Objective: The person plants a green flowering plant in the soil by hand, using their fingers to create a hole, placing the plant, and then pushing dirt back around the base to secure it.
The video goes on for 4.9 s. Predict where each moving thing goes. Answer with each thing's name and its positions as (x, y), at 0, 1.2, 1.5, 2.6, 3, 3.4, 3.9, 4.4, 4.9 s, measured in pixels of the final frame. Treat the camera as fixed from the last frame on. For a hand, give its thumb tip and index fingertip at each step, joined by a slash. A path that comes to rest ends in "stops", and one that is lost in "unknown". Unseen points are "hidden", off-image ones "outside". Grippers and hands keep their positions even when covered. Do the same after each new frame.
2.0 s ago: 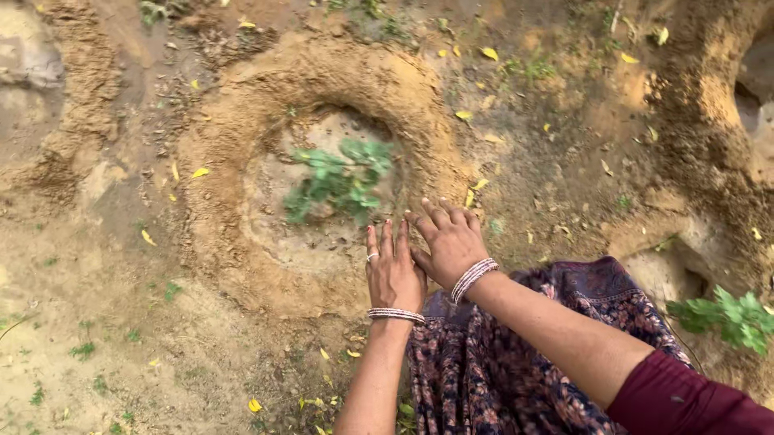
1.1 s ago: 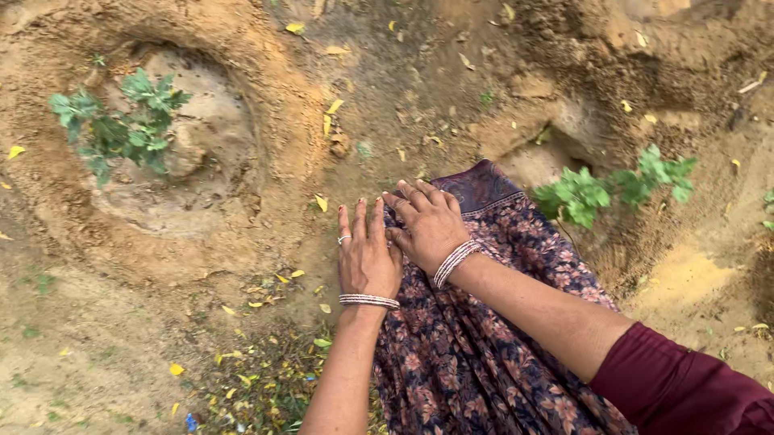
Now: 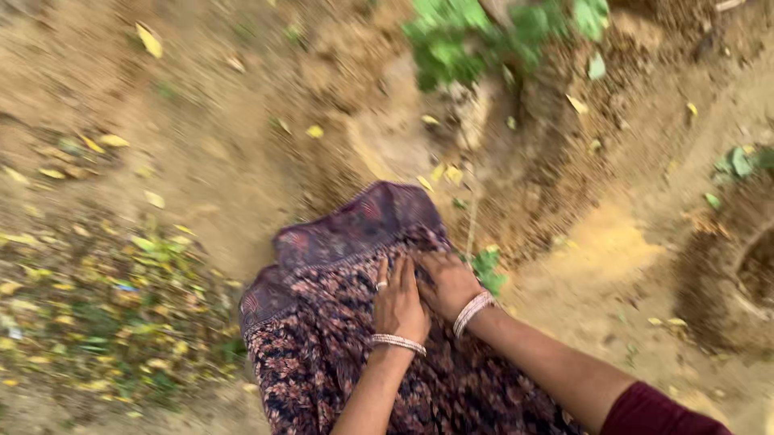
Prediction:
small curved yellow leaf: (429, 120) (429, 120) (429, 120) (429, 120) (454, 163) (450, 167) hidden hidden hidden
left hand: (412, 298)/(402, 259) (464, 282)/(445, 261) (430, 225)/(423, 215) (403, 145)/(402, 138) (399, 142)/(398, 142) (401, 143)/(396, 143) (398, 174)/(396, 173) (404, 182)/(399, 177) (401, 173)/(396, 171)
right hand: (420, 287)/(421, 255) (548, 200)/(540, 185) (466, 180)/(460, 176) (485, 141)/(486, 136) (482, 129)/(477, 128) (486, 134)/(494, 132) (471, 139)/(477, 136) (460, 150)/(469, 145) (519, 94)/(531, 90)

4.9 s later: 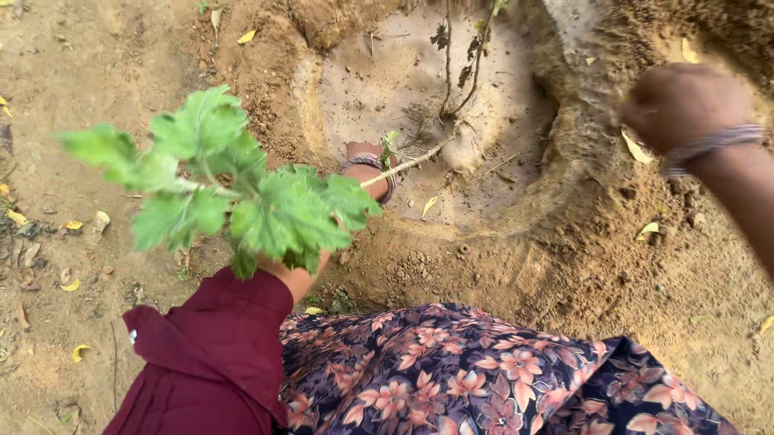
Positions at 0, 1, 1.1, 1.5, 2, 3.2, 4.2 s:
left hand: (382, 170)/(378, 166) (359, 152)/(381, 154) (348, 163)/(367, 155) (404, 169)/(398, 169) (396, 166)/(394, 172) (329, 122)/(319, 127) (387, 140)/(385, 131)
right hand: (617, 107)/(640, 113) (590, 155)/(613, 179) (547, 169)/(561, 176) (531, 180)/(529, 178) (527, 180)/(536, 188) (649, 147)/(693, 160) (423, 210)/(415, 202)

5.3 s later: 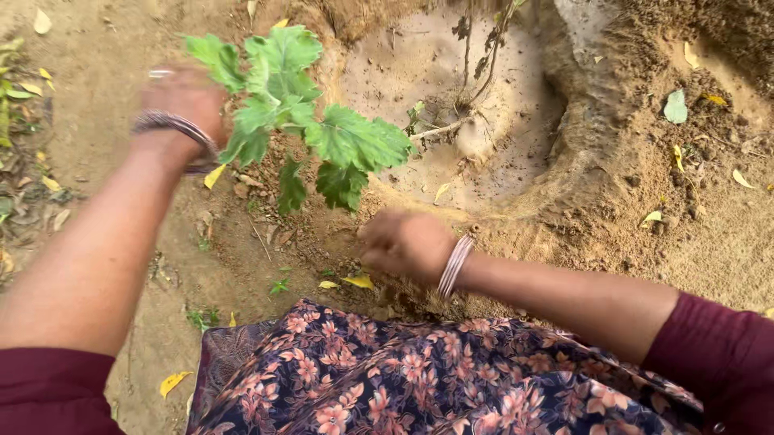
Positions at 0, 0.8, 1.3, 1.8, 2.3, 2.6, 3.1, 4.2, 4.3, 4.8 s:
green leafy plant with thin stems: (308, 121) (373, 51) outside outside outside outside outside outside outside outside
left hand: (217, 121)/(206, 97) (483, 86)/(496, 69) (462, 74)/(473, 93) (462, 18)/(483, 61) (531, 23)/(529, 69) (498, 17)/(510, 52) (476, 47)/(476, 31) (473, 18)/(462, 2) (485, 24)/outside (522, 42)/(517, 13)
right hand: (369, 259)/(371, 251) (458, 135)/(467, 104) (485, 120)/(469, 122) (489, 116)/(472, 127) (526, 65)/(521, 91) (620, 24)/(603, 48) (547, 97)/(533, 61) (580, 4)/(565, 19) (597, 16)/(579, 29) (537, 87)/(532, 106)

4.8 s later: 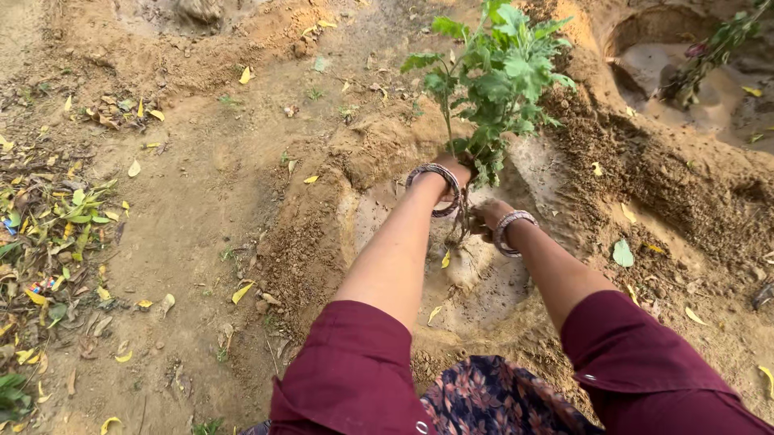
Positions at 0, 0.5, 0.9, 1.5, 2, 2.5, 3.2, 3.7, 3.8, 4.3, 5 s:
green leafy plant with thin stems: (490, 97) (481, 95) (466, 98) (443, 91) (510, 94) (531, 107) (488, 110) (457, 103) (456, 101) (456, 113) (476, 102)
left hand: (458, 175)/(454, 159) (459, 167)/(448, 152) (456, 166)/(440, 151) (452, 163)/(430, 149) (489, 169)/(462, 148) (457, 225)/(447, 183) (465, 191)/(473, 176) (453, 185)/(464, 175) (448, 188)/(461, 177) (445, 188)/(460, 179) (455, 178)/(462, 166)
right hand: (473, 207)/(470, 220) (471, 174)/(459, 178) (483, 156)/(476, 159) (597, 158)/(612, 165) (482, 209)/(485, 178) (464, 186)/(468, 185) (494, 188)/(492, 181) (476, 189)/(479, 182) (478, 188)/(481, 184) (531, 171)/(537, 176) (476, 170)/(472, 162)

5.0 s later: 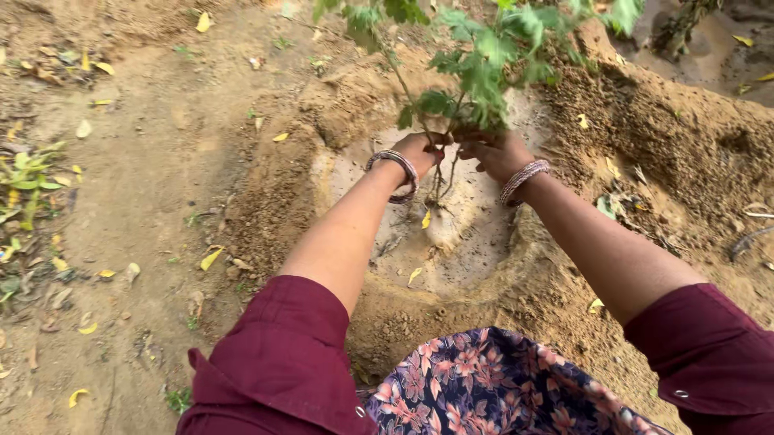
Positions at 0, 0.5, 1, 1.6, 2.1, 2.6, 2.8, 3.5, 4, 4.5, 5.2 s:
green leafy plant with thin stems: (466, 73) (491, 66) (470, 60) (443, 60) (480, 77) (481, 81) (487, 75) (483, 76) (495, 78) (508, 84) (487, 91)
left hand: (443, 158)/(450, 145) (452, 148)/(448, 135) (459, 150)/(436, 142) (410, 126)/(406, 121) (431, 127)/(444, 123) (448, 135)/(446, 118) (445, 132)/(444, 120) (454, 137)/(454, 113) (461, 110)/(462, 105) (436, 85)/(444, 83) (445, 112)/(455, 94)
right hand: (464, 148)/(460, 139) (468, 146)/(470, 142) (468, 138)/(456, 127) (500, 123)/(497, 117) (496, 116)/(496, 109) (466, 151)/(489, 132) (481, 136)/(482, 128) (479, 132)/(468, 129) (488, 116)/(483, 106) (498, 103)/(500, 93) (491, 136)/(481, 113)

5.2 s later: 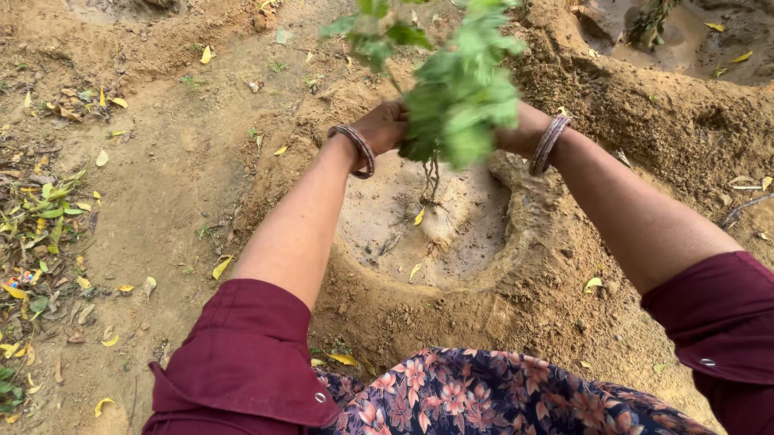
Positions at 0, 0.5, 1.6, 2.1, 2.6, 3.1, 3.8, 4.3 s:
green leafy plant with thin stems: (453, 97) (358, 92) stops
dark grey twig: (746, 205) (746, 205) (746, 205) (746, 205) (746, 205) (746, 205) (621, 123) (603, 147)
small narrow green leaf: hidden hidden hidden hidden (415, 117) (415, 117) (411, 94) hidden
left hand: (420, 120)/(430, 102) (363, 169)/(349, 172) (487, 213)/(478, 190) (489, 196)/(481, 172) (528, 204)/(520, 156) (472, 136)/(456, 111) (406, 124)/(402, 106) (405, 128)/(409, 106)
right hand: (466, 139)/(456, 118) (464, 171)/(473, 162) (544, 219)/(564, 189) (588, 260)/(593, 230) (526, 193)/(535, 168) (658, 194)/(692, 191) (579, 170)/(577, 159) (601, 171)/(602, 167)

